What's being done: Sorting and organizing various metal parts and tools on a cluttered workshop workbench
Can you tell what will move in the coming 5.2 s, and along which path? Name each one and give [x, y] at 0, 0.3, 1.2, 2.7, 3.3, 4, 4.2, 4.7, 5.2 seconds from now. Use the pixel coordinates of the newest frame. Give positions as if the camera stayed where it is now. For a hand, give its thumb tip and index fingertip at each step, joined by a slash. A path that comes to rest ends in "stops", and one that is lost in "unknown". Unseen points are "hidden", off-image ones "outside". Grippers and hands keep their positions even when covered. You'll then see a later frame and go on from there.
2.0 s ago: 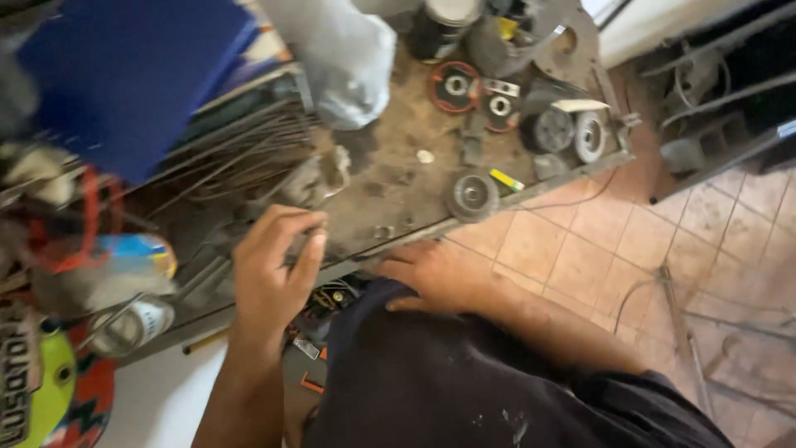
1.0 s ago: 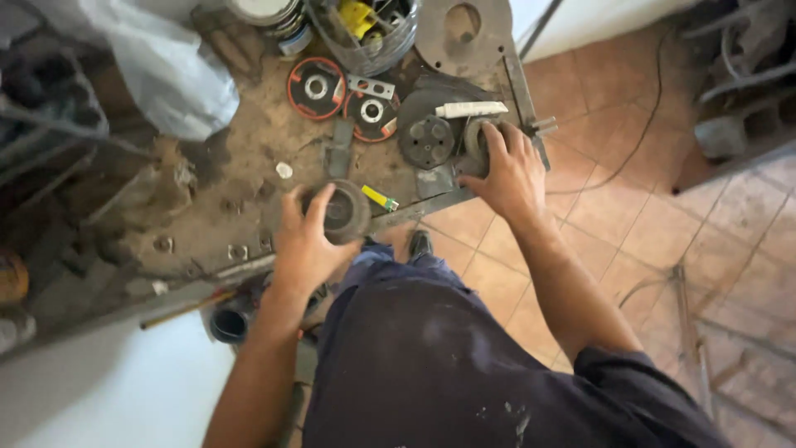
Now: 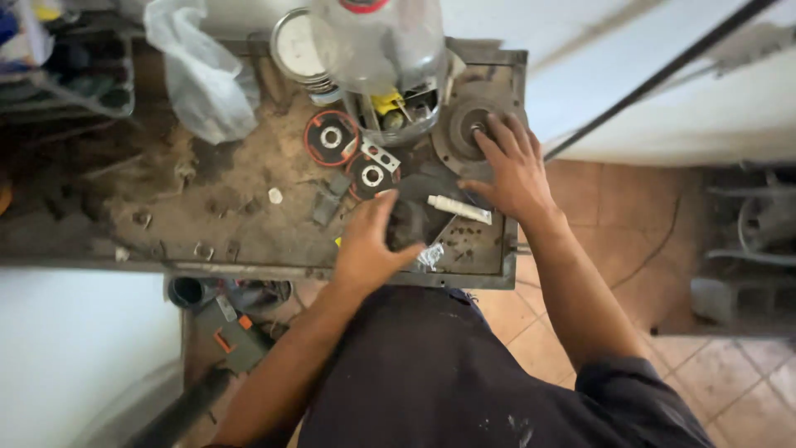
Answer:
black round plate with holes: [405, 221] [378, 157] hidden hidden hidden hidden hidden hidden hidden
white squeeze tube: [460, 209] [460, 209] [425, 109] [325, 37] [294, 39] stops
large black cutting disc: [425, 193] [425, 193] [425, 193] [409, 220] [459, 199] [451, 243] [469, 229] [496, 236] hidden
orange-rimmed grinding disc: [331, 137] [331, 137] [331, 137] [331, 137] [338, 137] [450, 204] [500, 216] [500, 204] hidden
black grinding disc with orange label: [372, 175] [372, 175] [372, 175] [372, 175] [372, 175] [372, 175] [392, 180] [358, 188] [466, 205]
silver lock strike plate: [379, 156] [379, 156] [379, 156] [379, 156] [379, 156] [379, 156] [379, 156] [347, 144] [344, 162]
left hand: [418, 244]/[394, 190] [348, 154]/[388, 149] [418, 236]/[412, 179] [343, 89]/outside [335, 138]/[307, 100] [385, 195]/[354, 150] [396, 208]/[370, 148] [360, 185]/[327, 149] [456, 202]/[443, 172]
right hand: [466, 182]/[477, 130] [457, 184]/[473, 145] [434, 141]/[444, 100] [426, 219]/[436, 194] [490, 190]/[490, 184] [469, 206]/[469, 191] [509, 204]/[508, 198] [518, 200]/[521, 193] [486, 192]/[492, 177]

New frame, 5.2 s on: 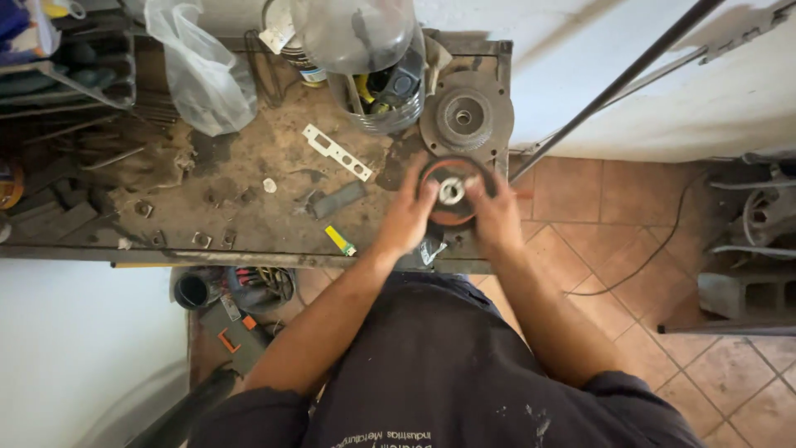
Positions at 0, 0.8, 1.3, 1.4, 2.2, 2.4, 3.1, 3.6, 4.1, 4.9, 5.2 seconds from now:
black grinding disc with orange label: [451, 190] [460, 113] stops
dark square metal plate: [416, 223] [416, 223] [416, 223] [416, 223] [416, 223] [416, 223] [416, 223] [302, 239] [202, 275] outside hidden
left hand: [438, 184]/[428, 158] [410, 202]/[403, 186] [377, 192]/[378, 169] [342, 203]/[345, 184] [228, 331]/[240, 323] [298, 301]/[302, 294] [372, 243]/[360, 216] [275, 266]/[283, 248] [153, 316]/[167, 297] outside outside
right hand: [469, 176]/[476, 162] [454, 196]/[463, 175] [384, 218]/[386, 185] [341, 259]/[343, 211] [291, 372]/[286, 341] [348, 321]/[347, 294] [412, 222]/[412, 213] [285, 273]/[280, 256] [188, 312]/[199, 304] [186, 293]/[190, 292] [204, 288]/[209, 291]

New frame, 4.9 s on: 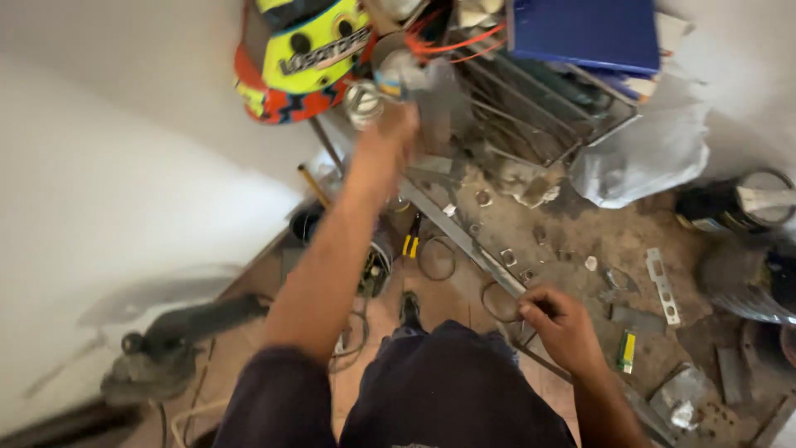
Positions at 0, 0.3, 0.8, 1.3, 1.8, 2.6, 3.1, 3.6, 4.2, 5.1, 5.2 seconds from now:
left hand: [423, 117]/[424, 107] [532, 180]/[545, 175] [594, 271]/[599, 264] [637, 322]/[655, 307] [581, 259]/[577, 247] [487, 197]/[489, 180] [498, 202]/[501, 183] [476, 216]/[478, 206] [478, 224]/[480, 228] [505, 193]/[506, 187] [511, 178]/[514, 187]
right hand: [522, 304]/[520, 304] [555, 318]/[553, 323] [589, 367]/[599, 368] [672, 396]/[675, 387] [641, 349]/[642, 335] [529, 231]/[546, 229] [518, 201]/[531, 199] [492, 226]/[502, 209] [497, 240]/[503, 224] [506, 237]/[521, 227] [510, 231]/[524, 223]

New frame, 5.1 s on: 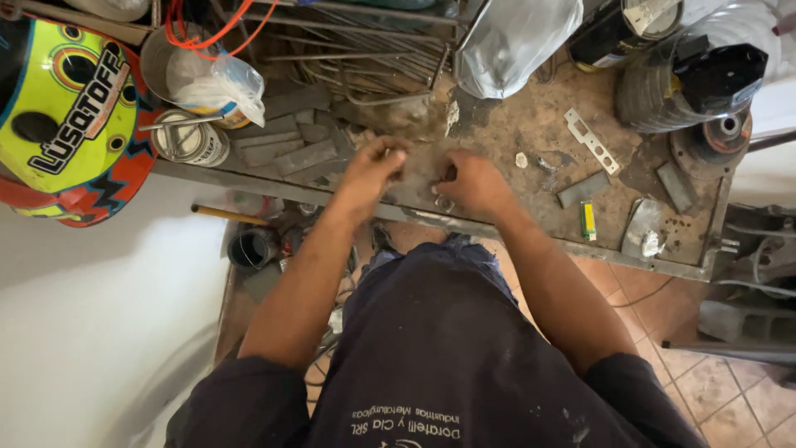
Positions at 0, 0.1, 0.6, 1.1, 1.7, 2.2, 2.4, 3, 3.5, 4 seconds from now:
silver lock strike plate: [591, 141] [591, 141] [591, 141] [591, 141] [591, 141] [614, 148] [587, 152] [632, 174] [676, 196] [676, 196]
grey flat metal bar: [582, 189] [582, 189] [582, 189] [582, 189] [582, 189] [582, 189] [582, 189] [582, 189] [591, 184] [641, 147]
dark flat metal bar: [674, 187] [674, 187] [674, 187] [674, 187] [674, 187] [674, 187] [674, 187] [674, 187] [674, 186] [679, 150]
left hand: [407, 157]/[406, 145] [404, 138]/[412, 144] [430, 162]/[429, 162] [457, 188]/[453, 172] [655, 116]/[658, 130] [617, 138]/[631, 123] [584, 154]/[589, 134] outside/[784, 36] [605, 193]/[598, 170] [687, 137]/[664, 131]
right hand: [434, 190]/[443, 168] [434, 188]/[444, 167] [475, 216]/[471, 195] [487, 209]/[502, 195] [633, 210]/[641, 205] [678, 216]/[682, 207] [682, 209]/[685, 196] [701, 204]/[705, 195] [669, 195]/[681, 189] [708, 187]/[710, 175]

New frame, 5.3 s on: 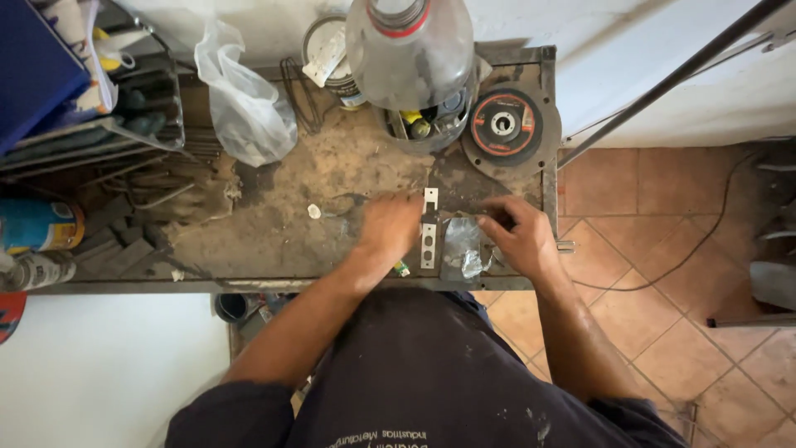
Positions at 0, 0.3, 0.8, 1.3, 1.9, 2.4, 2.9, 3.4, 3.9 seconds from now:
silver lock strike plate: [429, 228] [429, 228] [429, 228] [427, 227] [257, 224] [186, 238] stops
shiny grey metal sheet: [461, 246] [461, 246] [461, 246] [460, 247] [409, 217] [231, 220] [124, 221] [142, 236] [142, 236]
left hand: [414, 217]/[412, 206] [432, 172]/[424, 160] [427, 230]/[402, 202] [423, 244]/[430, 226] [236, 230]/[236, 219] [200, 234]/[207, 217] [88, 236]/[68, 210] [201, 244]/[201, 226] [301, 296]/[316, 274]
right hand: [479, 220]/[483, 204] [484, 225]/[487, 211] [465, 267]/[477, 221] [465, 253]/[478, 218] [421, 214]/[435, 205] [233, 247]/[254, 217] [246, 280]/[255, 255] [285, 305]/[292, 306] [335, 299]/[336, 306]

